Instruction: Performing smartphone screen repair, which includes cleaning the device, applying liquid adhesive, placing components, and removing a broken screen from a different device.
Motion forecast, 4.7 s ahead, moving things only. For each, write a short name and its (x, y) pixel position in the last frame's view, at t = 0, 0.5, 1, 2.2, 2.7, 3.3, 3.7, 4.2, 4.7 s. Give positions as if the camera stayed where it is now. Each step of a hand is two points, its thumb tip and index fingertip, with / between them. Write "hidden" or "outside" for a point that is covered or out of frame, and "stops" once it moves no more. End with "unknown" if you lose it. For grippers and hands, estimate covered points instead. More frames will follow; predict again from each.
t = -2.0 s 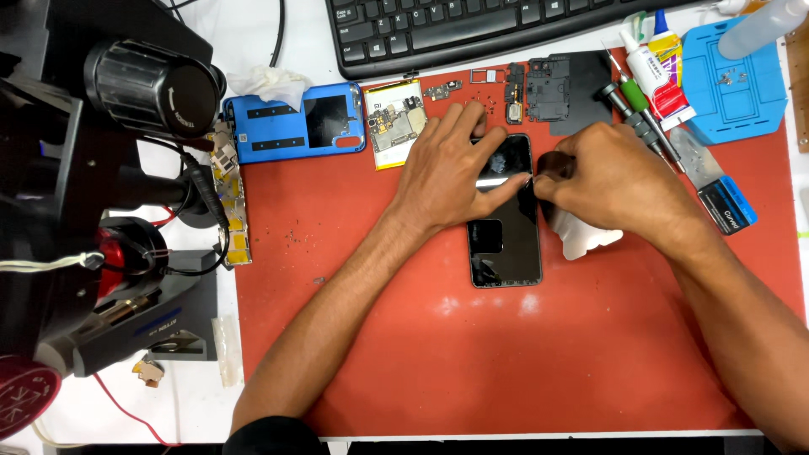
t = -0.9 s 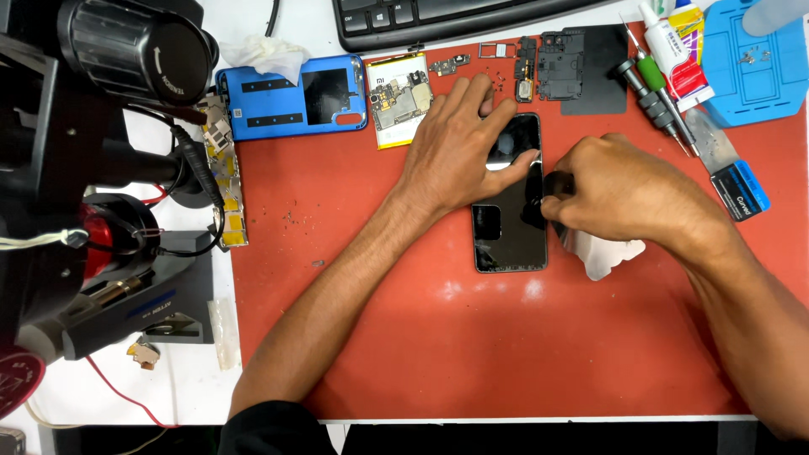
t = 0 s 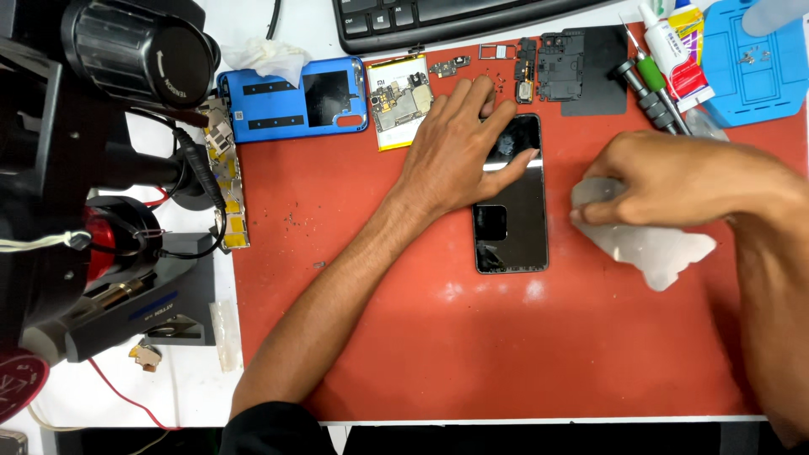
black smartphone with cracked screen: (511, 196) (520, 214) (519, 214) (519, 215) (523, 217) (530, 179) (522, 194) (504, 195) (505, 196)
thin metal pry tool: (636, 240) (612, 117) (579, 118) (562, 121) (628, 63) (620, 100) (620, 103) (549, 128) (532, 137)
left hand: (532, 150)/(500, 120) (541, 168)/(529, 132) (542, 169)/(507, 135) (539, 170)/(508, 136) (582, 191)/(504, 144) (529, 212)/(542, 106) (515, 234)/(579, 118) (494, 247)/(505, 163) (494, 245)/(504, 165)
right hand: (583, 213)/(630, 224) (582, 127)/(621, 138) (564, 130)/(570, 127) (557, 127)/(551, 115) (600, 80)/(612, 83) (593, 120)/(595, 125) (597, 127)/(589, 132) (557, 137)/(545, 140) (544, 142)/(532, 134)

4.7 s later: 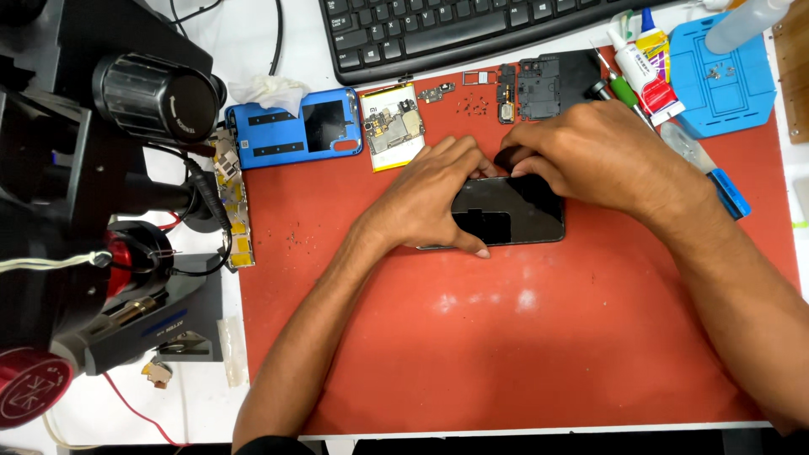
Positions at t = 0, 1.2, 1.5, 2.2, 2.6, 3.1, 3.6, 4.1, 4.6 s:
thin metal pry tool: (516, 157) (501, 162) (497, 166) (488, 167) (486, 168) (514, 159) (503, 165) (520, 163) (540, 159)
right hand: (527, 160)/(515, 153) (518, 156)/(501, 156) (515, 163)/(503, 160) (499, 163)/(496, 157) (500, 164)/(509, 156) (533, 157)/(531, 156) (515, 163)/(521, 162) (539, 155)/(537, 159) (555, 163)/(540, 159)

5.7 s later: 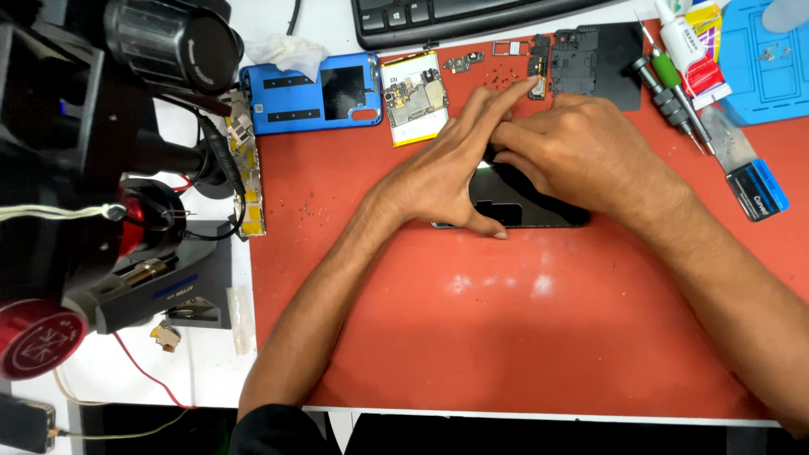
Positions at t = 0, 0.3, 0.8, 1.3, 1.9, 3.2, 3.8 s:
black smartphone with cracked screen: (511, 197) (512, 197) (558, 190) (563, 186) stops
thin metal pry tool: (496, 153) (509, 149) (607, 122) (592, 113) (581, 117) (577, 107) (610, 80)
left hand: (509, 242)/(527, 82) (508, 239)/(518, 91) (531, 232)/(539, 113) (507, 230)/(496, 152) (503, 228)/(490, 151) stops
right hand: (506, 145)/(513, 147) (519, 150)/(498, 129) (581, 148)/(572, 139) (565, 145)/(556, 139) (566, 144)/(561, 139) (558, 140)/(541, 126) (565, 127)/(563, 106)

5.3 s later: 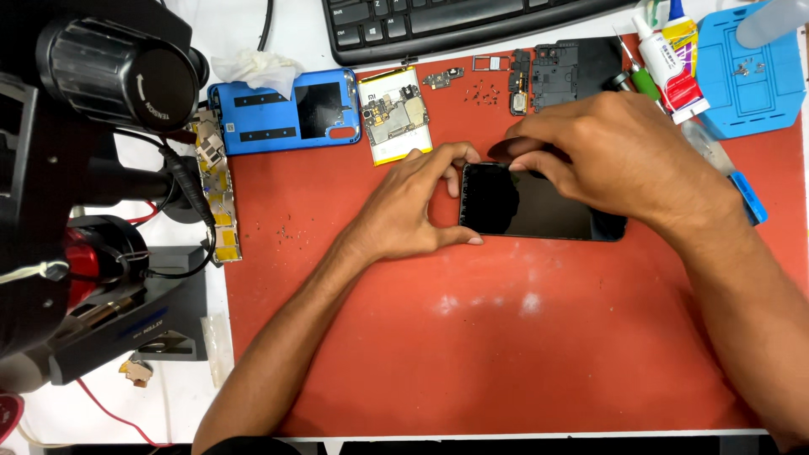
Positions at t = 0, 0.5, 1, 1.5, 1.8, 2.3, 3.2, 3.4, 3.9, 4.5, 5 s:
black smartphone with cracked screen: (541, 203) (543, 204) (547, 200) (562, 208) (566, 227) (563, 232) (564, 209) (559, 209) (558, 208) (556, 206) (546, 203)
thin metal pry tool: (521, 149) (511, 147) (566, 128) (568, 143) (568, 143) (568, 143) (566, 135) (567, 136) (574, 134) (579, 145) (580, 125)
black plastic motherboard cover: (554, 75) (554, 75) (554, 75) (554, 75) (554, 75) (554, 75) (559, 81) (564, 101) (572, 107) (550, 99) (562, 104)
left hand: (480, 244)/(476, 166) (484, 247)/(472, 163) (478, 243)/(472, 168) (479, 216)/(483, 180) (477, 190)/(479, 191) (478, 193)/(481, 192) (486, 199)/(479, 189) (488, 204)/(477, 188) (492, 207)/(474, 190) (494, 207)/(474, 179) (488, 202)/(468, 173)
right hand: (522, 157)/(518, 146) (498, 165)/(491, 124) (559, 134)/(544, 110) (528, 179)/(506, 174) (524, 208)/(501, 197) (523, 208)/(478, 153) (566, 173)/(558, 99) (567, 169)/(552, 108) (567, 170)/(541, 102) (566, 169)/(569, 127) (551, 143)/(570, 144)

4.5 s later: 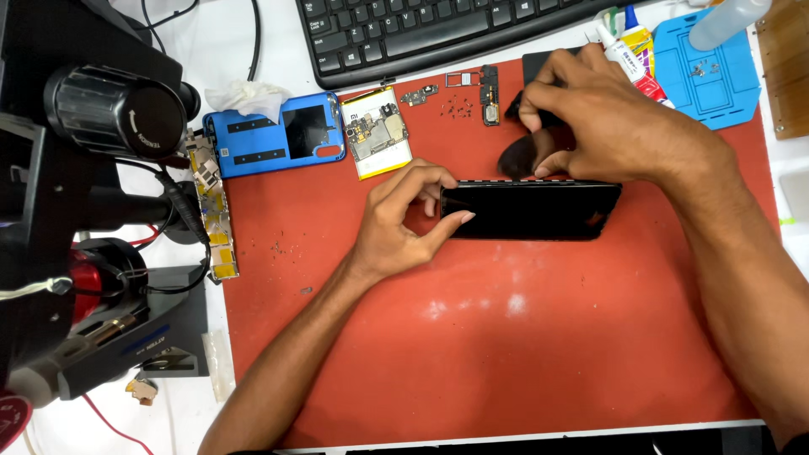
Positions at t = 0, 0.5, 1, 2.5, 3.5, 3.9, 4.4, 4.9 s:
black smartphone with cracked screen: (528, 210) (521, 207) (519, 208) (521, 210) (522, 204) (526, 212) (506, 206) (506, 201)
thin metal pry tool: (537, 152) (513, 134) (485, 154) (562, 153) (587, 102) (591, 103) (615, 109) (617, 92)
left hand: (471, 214)/(450, 189) (467, 210)/(446, 183) (467, 210)/(448, 184) (468, 215)/(446, 190) (482, 233)/(464, 168) (500, 252)/(456, 196) (523, 245)/(447, 216) (530, 219)/(486, 168)
right hand: (543, 175)/(541, 135) (518, 151)/(536, 151) (493, 171)/(495, 163) (579, 174)/(578, 164) (583, 120)/(585, 110) (575, 126)/(577, 108) (590, 132)/(592, 133) (582, 119)/(593, 121)

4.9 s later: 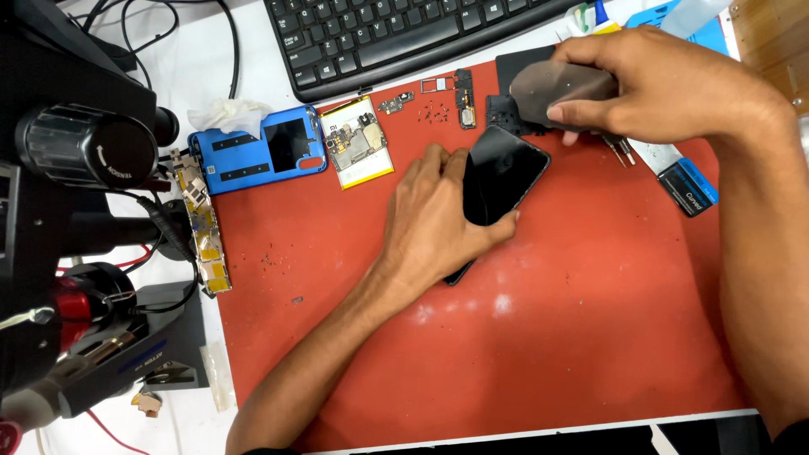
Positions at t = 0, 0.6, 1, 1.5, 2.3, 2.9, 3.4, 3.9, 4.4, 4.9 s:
black smartphone with cracked screen: (488, 200) (493, 197) (492, 198) (490, 199) (489, 204) (462, 214) (466, 229) (457, 235) (455, 230) (451, 230)
thin metal pry tool: (566, 92) (538, 102) (537, 102) (535, 101) (545, 95) (542, 108) (549, 119) (551, 121) (534, 154) (524, 164)
left hand: (512, 217)/(467, 168) (509, 226)/(471, 170) (511, 228)/(463, 167) (505, 229)/(460, 171) (491, 201)/(470, 159) (485, 194)/(483, 136) (471, 226)/(506, 148) (468, 234)/(505, 151) (465, 224)/(498, 142) (462, 224)/(499, 144)
right hand: (556, 114)/(567, 116) (516, 125)/(535, 113) (511, 126)/(532, 112) (512, 128)/(523, 111) (520, 124)/(518, 104) (511, 152)/(525, 115) (534, 162)/(537, 122) (520, 164)/(530, 147) (494, 147)/(506, 146) (496, 138)/(500, 150)

